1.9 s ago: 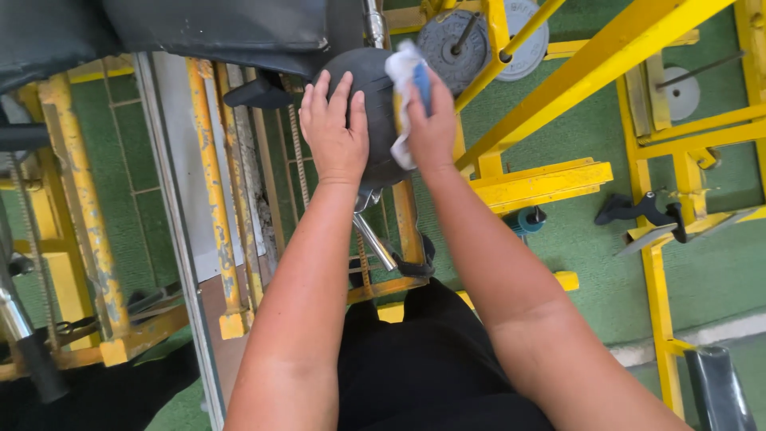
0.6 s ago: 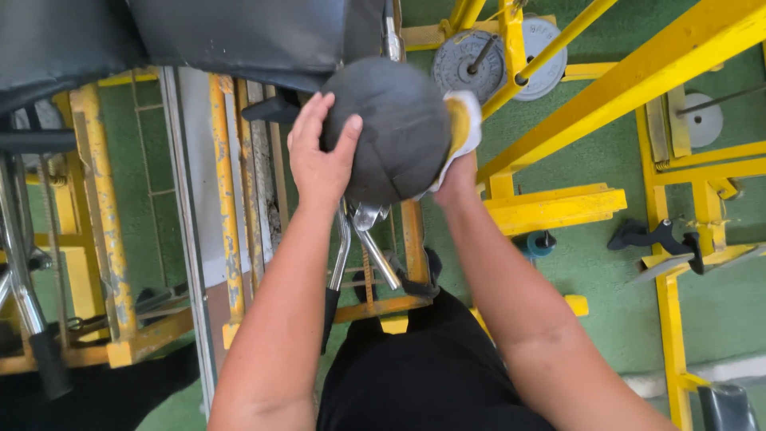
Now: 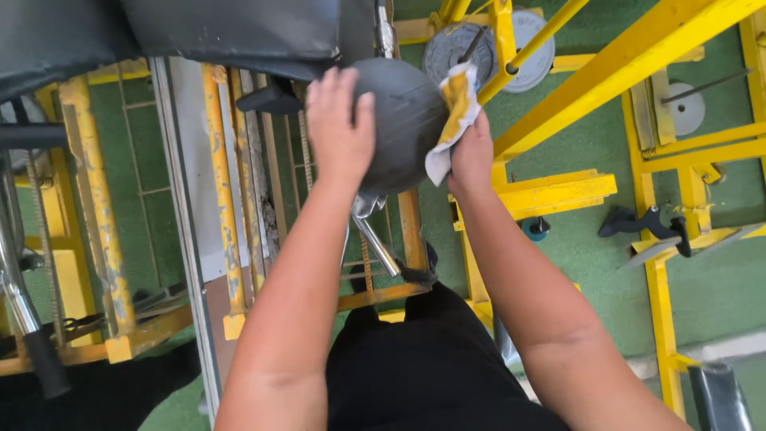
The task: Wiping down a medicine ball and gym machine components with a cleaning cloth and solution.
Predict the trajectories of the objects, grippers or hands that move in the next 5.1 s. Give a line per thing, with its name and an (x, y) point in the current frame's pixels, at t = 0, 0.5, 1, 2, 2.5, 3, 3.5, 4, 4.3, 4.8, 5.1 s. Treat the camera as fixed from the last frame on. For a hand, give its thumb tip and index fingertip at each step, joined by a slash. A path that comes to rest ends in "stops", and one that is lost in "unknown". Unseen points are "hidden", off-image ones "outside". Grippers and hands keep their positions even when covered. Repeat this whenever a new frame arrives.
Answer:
black medicine ball: (383, 126) (376, 128) (379, 123) (376, 111) (383, 126) (381, 129) (362, 151) (359, 156) (354, 167) (363, 165) (366, 179)
white, blue and yellow cleaning cloth: (455, 117) (410, 116) (390, 124) (438, 115) (460, 99) (391, 139) (391, 101) (373, 155) (357, 116) (379, 196) (366, 154)
left hand: (365, 98)/(342, 75) (367, 110)/(358, 86) (359, 109)/(351, 87) (345, 112)/(305, 96) (376, 89)/(361, 54) (393, 58)/(387, 70) (366, 91)/(355, 88) (332, 81)/(336, 100) (333, 115)/(335, 111) (332, 101)/(300, 73) (323, 125)/(300, 92)
right hand: (460, 117)/(460, 95) (418, 112)/(424, 86) (400, 127)/(408, 96) (455, 100)/(448, 84) (472, 93)/(462, 82) (386, 151)/(387, 122) (399, 80)/(389, 83) (378, 162)/(380, 130) (363, 94)/(365, 91) (378, 214)/(373, 182) (354, 135)/(346, 114)

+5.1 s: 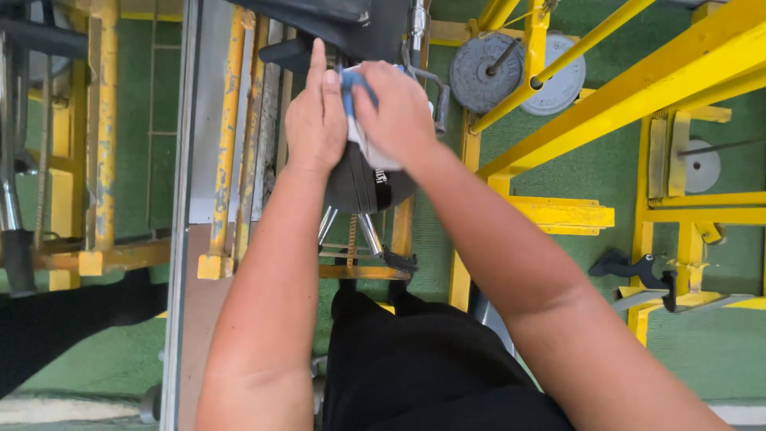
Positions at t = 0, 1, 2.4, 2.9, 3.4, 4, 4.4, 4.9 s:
black medicine ball: (364, 141) (371, 155) (350, 159) (352, 131) (348, 138) (349, 132) (353, 134) (343, 145)
white, blue and yellow cleaning cloth: (369, 114) (374, 117) (421, 144) (391, 90) (363, 136) (359, 155) (367, 93) (410, 132)
left hand: (333, 76)/(317, 40) (342, 105)/(326, 70) (313, 117)/(281, 112) (331, 116)/(292, 86) (332, 101)/(328, 69) (334, 71)/(325, 56) (333, 90)/(322, 72) (313, 119)/(288, 96)
right hand: (360, 91)/(357, 70) (373, 96)/(371, 77) (400, 110)/(375, 118) (398, 74)/(388, 63) (345, 166)/(354, 113) (337, 182)/(344, 136) (375, 85)/(373, 64) (407, 113)/(378, 110)

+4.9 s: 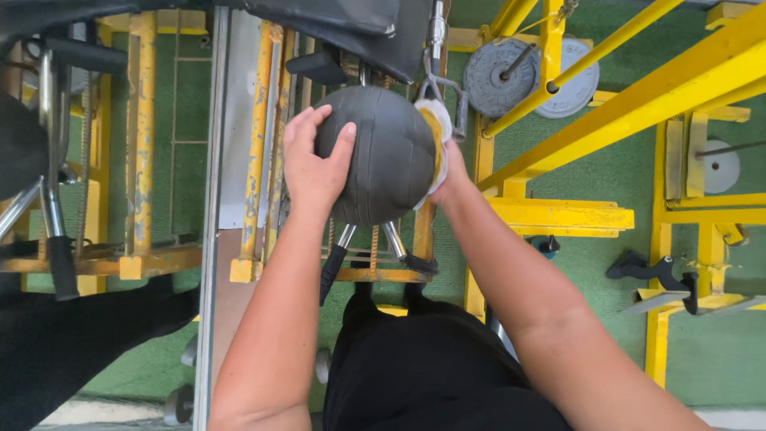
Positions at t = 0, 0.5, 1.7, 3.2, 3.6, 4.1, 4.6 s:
black medicine ball: (373, 154) (381, 141) (376, 148) (402, 168) (401, 137) (411, 139) (401, 138)
white, blue and yellow cleaning cloth: (436, 141) (423, 109) (429, 162) (462, 159) (473, 126) (426, 143) (440, 98)
left hand: (349, 131)/(325, 110) (355, 135)/(314, 115) (376, 96)/(356, 80) (423, 140)/(407, 103) (403, 136)/(351, 87) (379, 108)/(367, 86) (373, 114)/(364, 93)
right hand: (433, 123)/(404, 120) (435, 101)/(427, 88) (435, 160)/(441, 139) (445, 123)/(423, 124) (467, 99)/(440, 101) (408, 151)/(420, 114) (445, 78)/(433, 82)

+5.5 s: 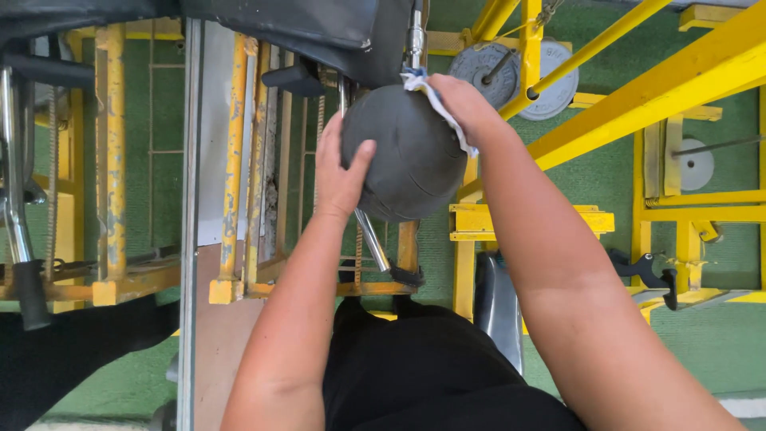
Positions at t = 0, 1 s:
black medicine ball: (402, 153) (377, 125)
white, blue and yellow cleaning cloth: (438, 108) (383, 122)
left hand: (374, 145)/(353, 116) (354, 101)/(329, 75)
right hand: (429, 88)/(422, 91) (362, 156)/(355, 110)

